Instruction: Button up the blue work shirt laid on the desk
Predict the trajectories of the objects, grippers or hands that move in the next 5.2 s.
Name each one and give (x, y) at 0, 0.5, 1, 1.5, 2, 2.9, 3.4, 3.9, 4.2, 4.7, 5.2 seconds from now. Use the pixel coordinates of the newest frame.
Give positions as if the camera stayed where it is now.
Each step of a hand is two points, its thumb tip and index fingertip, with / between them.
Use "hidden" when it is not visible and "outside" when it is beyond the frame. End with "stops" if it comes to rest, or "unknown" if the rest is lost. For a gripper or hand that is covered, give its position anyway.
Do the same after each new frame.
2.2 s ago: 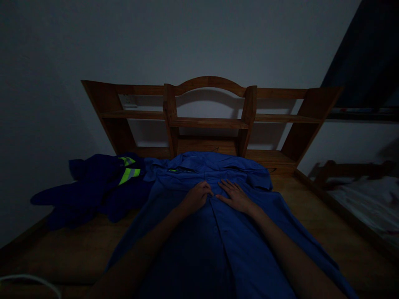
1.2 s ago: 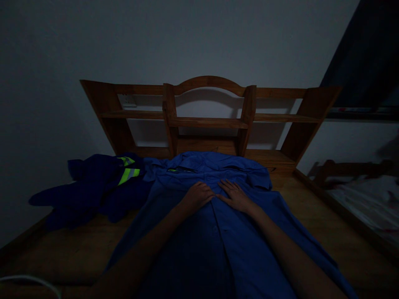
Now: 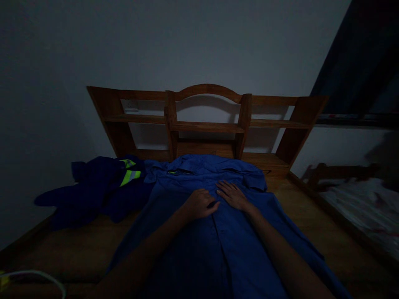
blue work shirt: (214, 216) (212, 228) (211, 232) (206, 232) (207, 232) stops
left hand: (217, 204)/(214, 203) (215, 238)/(216, 233) (210, 239)/(214, 239) (212, 240)/(215, 240) (209, 239)/(214, 238) (215, 236)/(215, 236) (213, 236)/(211, 222) (214, 237)/(212, 221) (211, 235)/(212, 222) (213, 236)/(212, 221) (214, 233)/(213, 222)
right hand: (219, 193)/(217, 185) (228, 196)/(226, 197) (229, 250)/(220, 246) (221, 246)/(214, 238) (218, 239)/(219, 238) (222, 238)/(221, 236) (222, 240)/(221, 236) (221, 240)/(221, 236) (221, 241)/(221, 236) (220, 244)/(220, 236) (222, 241)/(223, 232)

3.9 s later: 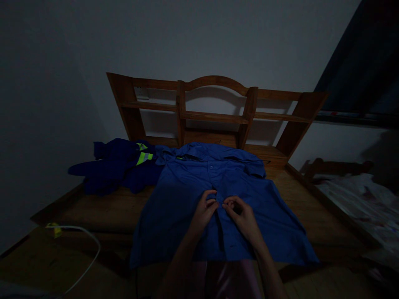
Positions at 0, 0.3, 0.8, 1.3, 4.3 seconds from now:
left hand: (219, 204)/(217, 193) (217, 202)/(217, 194) (218, 203)/(217, 194) (220, 200)/(218, 194) (223, 261)/(223, 252)
right hand: (226, 205)/(225, 203) (226, 205)/(225, 203) (225, 207)/(225, 203) (226, 206)/(227, 200) (242, 267)/(232, 244)

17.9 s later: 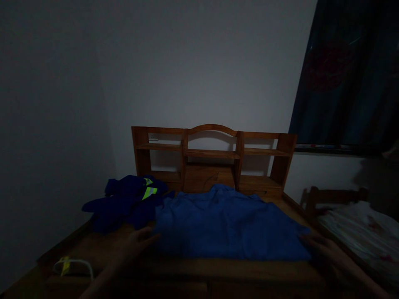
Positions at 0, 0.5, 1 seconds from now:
blue work shirt: (224, 226) (227, 223) (235, 256)
left hand: (161, 236)/(158, 239) (142, 210)/(141, 213) (137, 160)/(133, 156)
right hand: (307, 236)/(310, 235) (324, 230)/(321, 227) unknown

